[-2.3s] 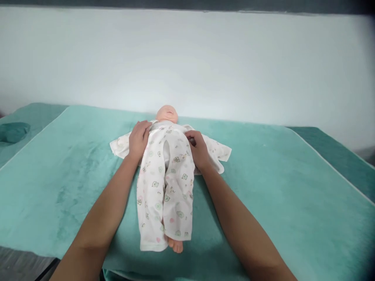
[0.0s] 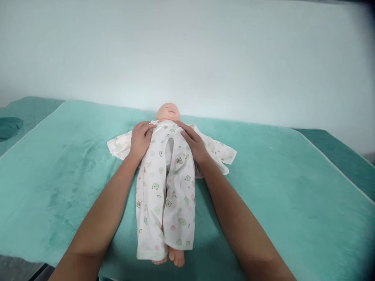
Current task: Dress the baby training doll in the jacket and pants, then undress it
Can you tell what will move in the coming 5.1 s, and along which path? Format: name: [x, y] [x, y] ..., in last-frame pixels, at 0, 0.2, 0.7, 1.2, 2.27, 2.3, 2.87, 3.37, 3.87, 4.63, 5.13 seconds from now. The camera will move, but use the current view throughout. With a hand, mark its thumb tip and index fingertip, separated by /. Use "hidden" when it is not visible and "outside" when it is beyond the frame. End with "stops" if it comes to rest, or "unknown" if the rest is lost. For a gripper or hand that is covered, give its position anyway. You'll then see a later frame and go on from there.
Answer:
white printed baby jacket: [211, 148] [211, 148] [211, 148] [211, 148] [211, 148] [211, 148] [211, 148] [208, 153] [206, 154] [211, 155] [209, 155]
white printed baby pants: [166, 185] [166, 185] [166, 190] [163, 184] [166, 191] [167, 191] [165, 185] [173, 183] [166, 183] [174, 187] [172, 190]
left hand: [150, 130]/[157, 127] [145, 137]/[154, 132] [139, 186]/[145, 180] [160, 254]/[164, 234] [146, 259]/[154, 264] [146, 260]/[154, 265] [138, 177]/[142, 170] [150, 163]/[151, 166] [151, 163]/[153, 163] [159, 170]/[158, 167] [151, 163]/[152, 163]
right hand: [182, 132]/[177, 124] [183, 138]/[179, 126] [186, 213]/[188, 186] [173, 244]/[175, 242] outside outside [192, 181]/[183, 179] [178, 184]/[175, 179] [176, 173]/[173, 166] [178, 173]/[175, 164] [172, 185]/[170, 170]

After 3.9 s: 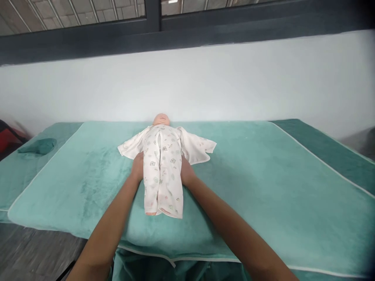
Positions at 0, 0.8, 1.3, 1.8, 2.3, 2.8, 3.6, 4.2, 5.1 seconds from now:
white printed baby jacket: [188, 145] [190, 145] [189, 146] [188, 145] [187, 144] [185, 145] [169, 143] [169, 147] [166, 147]
white printed baby pants: [162, 169] [168, 169] [166, 170] [166, 179] stops
left hand: [152, 158]/[153, 159] [157, 161]/[157, 160] [152, 158]/[152, 159] [148, 166]/[152, 167] [136, 170]/[146, 169] [132, 167]/[138, 164] [133, 167]/[139, 164] [131, 166]/[135, 162] [135, 159]/[133, 156]
right hand: [170, 163]/[168, 159] [171, 162]/[169, 157] [167, 170]/[166, 161] [178, 168]/[179, 176] [192, 161]/[186, 160] [196, 154]/[198, 155] [175, 155]/[175, 149] [183, 165]/[179, 167] [174, 136]/[173, 132]

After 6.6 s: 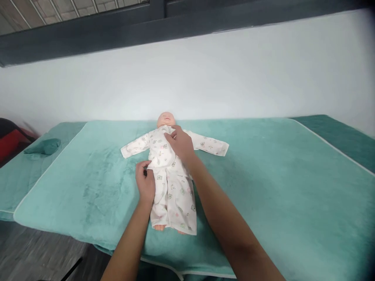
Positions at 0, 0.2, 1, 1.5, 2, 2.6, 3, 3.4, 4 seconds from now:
white printed baby pants: [173, 194] [173, 194] [173, 194] [173, 194] [173, 194] [173, 194] [173, 194] [173, 194] [162, 207]
left hand: [149, 170]/[151, 163] [147, 170]/[149, 167] [146, 179]/[148, 180] [128, 155]/[124, 147] [121, 152]/[120, 147] [114, 154]/[113, 145] [121, 150]/[124, 148] [120, 151]/[122, 149] [120, 148]/[118, 147]
right hand: [166, 135]/[168, 129] [166, 135]/[164, 131] [177, 146]/[174, 143] [218, 152]/[222, 148] [223, 140]/[224, 136] [216, 149]/[221, 139] [184, 206]/[182, 183] [166, 233]/[161, 215] [160, 239]/[156, 250]

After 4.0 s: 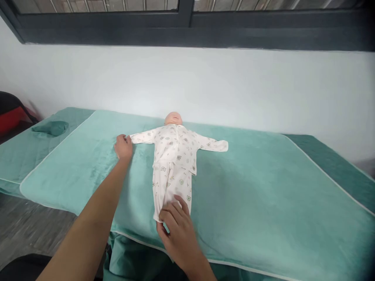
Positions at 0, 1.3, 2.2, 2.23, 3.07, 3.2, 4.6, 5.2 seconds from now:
left hand: [128, 138]/[126, 136] [126, 139]/[126, 136] [147, 131]/[151, 128] [152, 129]/[157, 126] [174, 126]/[176, 126] [173, 126]/[175, 127] [175, 123]/[174, 121] [172, 126]/[175, 124]
right hand: [163, 217]/[160, 224] [186, 176]/[187, 183] [178, 128]/[179, 128] [177, 128]/[178, 128] [181, 128]/[181, 131] [181, 127]/[181, 130] [174, 126]/[173, 126] [180, 126]/[177, 124]

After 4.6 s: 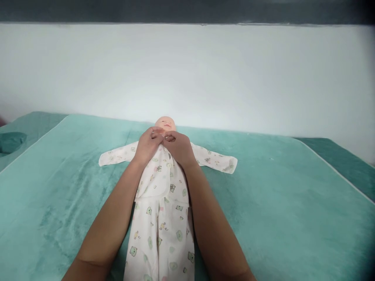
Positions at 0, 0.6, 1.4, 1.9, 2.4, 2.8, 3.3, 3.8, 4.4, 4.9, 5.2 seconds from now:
left hand: [164, 135]/[163, 131] [161, 138]/[166, 135] [162, 140]/[168, 137] [161, 145]/[165, 146] [165, 149]/[164, 154] [164, 155]/[164, 158] [167, 156]/[167, 154] [167, 152]/[168, 154] [167, 149]/[164, 148] [166, 156]/[165, 147] [166, 156]/[166, 147]
right hand: [163, 140]/[162, 139] [171, 139]/[167, 135] [171, 150]/[162, 146] [165, 164]/[162, 155] [169, 151]/[170, 156] [169, 151]/[166, 153] [171, 150]/[169, 151] [174, 148]/[171, 149] [167, 152]/[167, 149] [166, 159]/[166, 153] [165, 163]/[166, 153]

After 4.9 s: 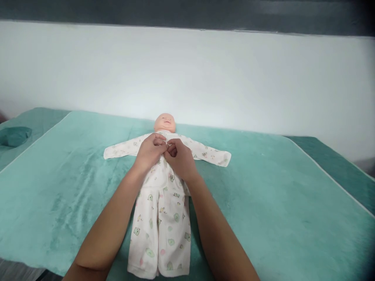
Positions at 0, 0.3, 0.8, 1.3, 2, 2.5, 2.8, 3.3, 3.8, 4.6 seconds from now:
left hand: [167, 149]/[165, 141] [166, 149]/[166, 141] [165, 148]/[164, 142] [164, 149]/[169, 147] [166, 148]/[164, 152] [165, 162]/[165, 166] [168, 160]/[163, 165] [170, 160]/[165, 164] [173, 159]/[164, 166] [170, 158]/[160, 163]
right hand: [166, 152]/[166, 146] [166, 155]/[166, 147] [165, 154]/[164, 144] [164, 158]/[168, 153] [172, 166]/[170, 167] [171, 161]/[170, 166] [171, 161]/[171, 164] [173, 160]/[170, 159] [170, 164]/[167, 159] [173, 162]/[170, 156]

